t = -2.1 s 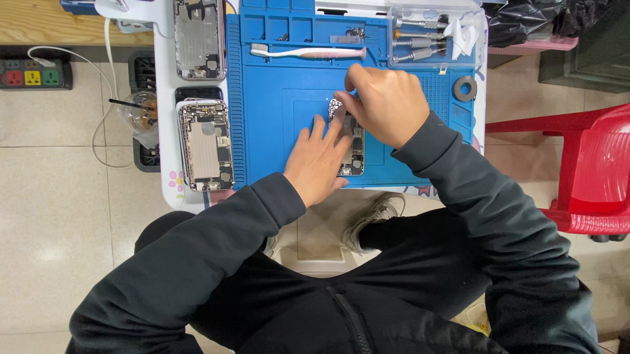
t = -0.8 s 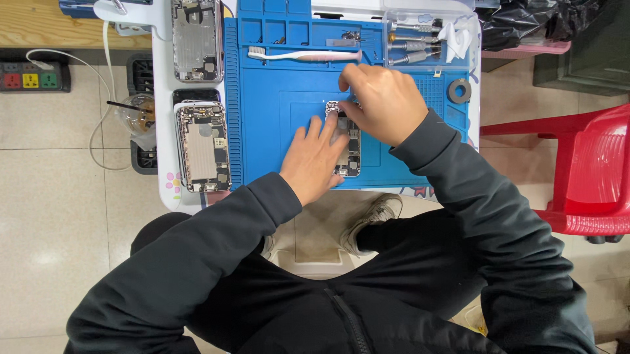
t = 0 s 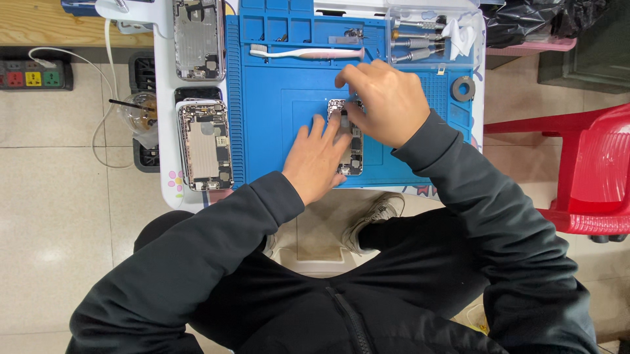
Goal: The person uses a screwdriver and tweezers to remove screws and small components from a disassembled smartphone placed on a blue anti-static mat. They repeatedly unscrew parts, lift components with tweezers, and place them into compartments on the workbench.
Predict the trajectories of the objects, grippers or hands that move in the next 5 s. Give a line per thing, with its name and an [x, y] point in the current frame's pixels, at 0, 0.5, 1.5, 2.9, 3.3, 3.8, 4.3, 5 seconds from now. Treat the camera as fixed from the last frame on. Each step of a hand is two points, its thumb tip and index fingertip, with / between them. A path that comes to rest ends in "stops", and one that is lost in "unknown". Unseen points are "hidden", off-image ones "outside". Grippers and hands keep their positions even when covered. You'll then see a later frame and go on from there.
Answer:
right hand: [352, 98]/[343, 86] [338, 96]/[349, 83] [348, 88]/[351, 81] [343, 87]/[350, 79] [351, 91]/[349, 81] [348, 92]/[352, 79] [354, 97]/[350, 81] [353, 95]/[351, 80]

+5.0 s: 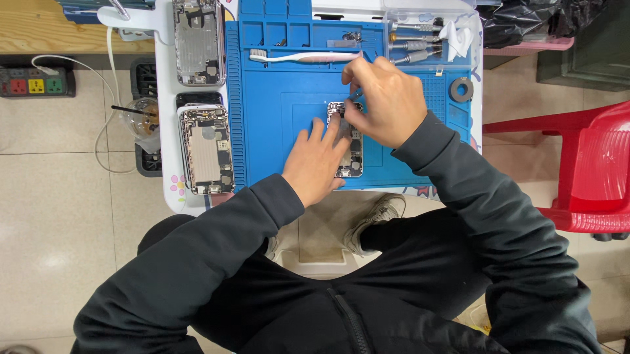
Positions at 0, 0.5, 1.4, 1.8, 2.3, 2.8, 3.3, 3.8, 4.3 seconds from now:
right hand: [352, 98]/[349, 83] [346, 101]/[346, 84] [340, 92]/[334, 84] [345, 89]/[339, 85] [339, 92]/[335, 85] [339, 94]/[337, 88] [339, 97]/[333, 87] [344, 97]/[337, 89] [343, 104]/[337, 93]

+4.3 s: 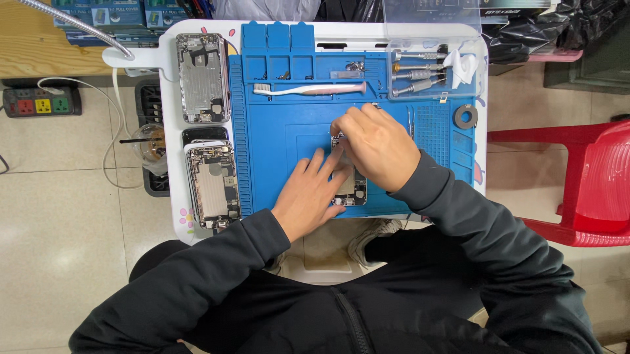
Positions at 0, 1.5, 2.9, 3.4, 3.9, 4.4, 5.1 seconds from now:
right hand: [345, 139]/[339, 131] [347, 142]/[348, 148] [346, 136]/[345, 127] [351, 142]/[344, 130] stops

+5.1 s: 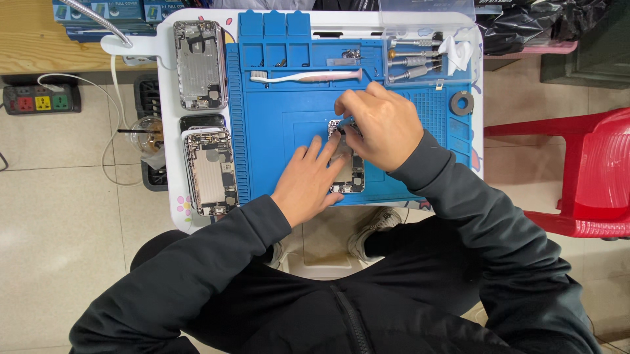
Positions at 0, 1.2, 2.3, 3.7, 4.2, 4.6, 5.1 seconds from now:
opened smartphone with exposed logic board: [346, 157] [346, 157] [350, 154] [306, 159] stops
teal precision screwdriver: hidden [450, 113] hidden hidden [451, 137] stops
silver precision screwdriver: [413, 73] [413, 73] [414, 64] [406, 67] [341, 106] [310, 114] [286, 130]
left hand: [341, 195]/[347, 155] [342, 194]/[348, 152] [342, 194]/[349, 151] [325, 197]/[313, 145] [321, 195]/[299, 166] [319, 194]/[305, 167] [320, 196]/[307, 170]
right hand: [352, 126]/[344, 115] [441, 108]/[455, 115] [424, 82]/[420, 72] [405, 63]/[404, 62] [338, 106]/[344, 105] [300, 121]/[302, 120] [282, 135]/[282, 126]

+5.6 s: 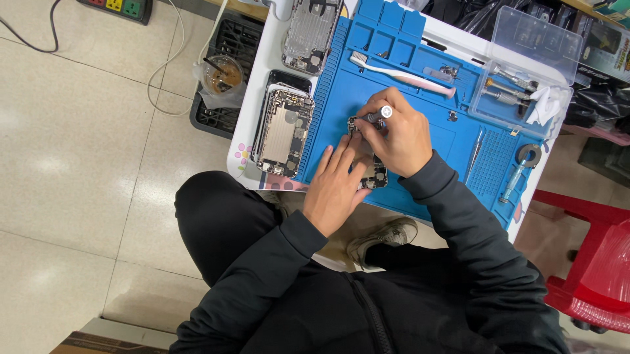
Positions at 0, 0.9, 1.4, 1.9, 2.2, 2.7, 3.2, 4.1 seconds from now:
left hand: [367, 190]/[368, 161] [369, 190]/[370, 159] [369, 190]/[369, 161] [368, 189]/[370, 160] [367, 189]/[369, 165] [365, 191]/[367, 179] [368, 193]/[367, 179] [373, 190]/[368, 170]
right hand: [360, 117]/[361, 113] [364, 111]/[368, 113] [353, 121]/[359, 112] [363, 127]/[360, 121] [359, 120]/[358, 113] [362, 125]/[352, 113] [355, 122]/[355, 108] [368, 120]/[365, 100]

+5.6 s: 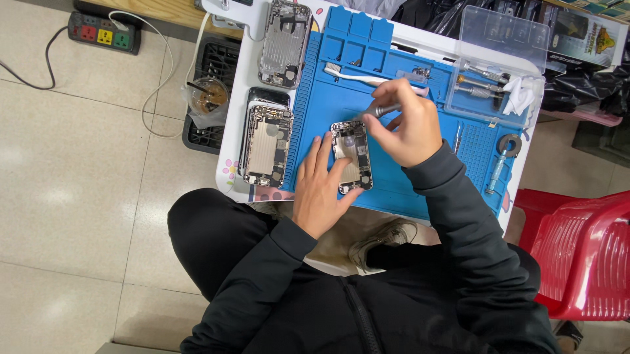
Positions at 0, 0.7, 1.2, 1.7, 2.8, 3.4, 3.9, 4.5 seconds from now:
opened smartphone with exposed logic board: [351, 156] [363, 160] stops
silver precision screwdriver: [383, 110] [398, 117] [384, 118] [385, 116] [435, 134] [450, 134] [499, 134] [504, 124]
left hand: [360, 189]/[349, 163] [372, 176]/[358, 153] [352, 130]/[344, 114] [361, 129]/[351, 111] [364, 132]/[353, 112] [366, 132]/[351, 109] [366, 137]/[350, 114] [368, 172]/[351, 133]
right hand: [367, 114]/[376, 96] [394, 113]/[402, 113] [384, 114]/[392, 116] [383, 113]/[391, 115] [434, 127]/[445, 132] [450, 128]/[460, 133] [493, 121]/[503, 123] [498, 116]/[504, 116]

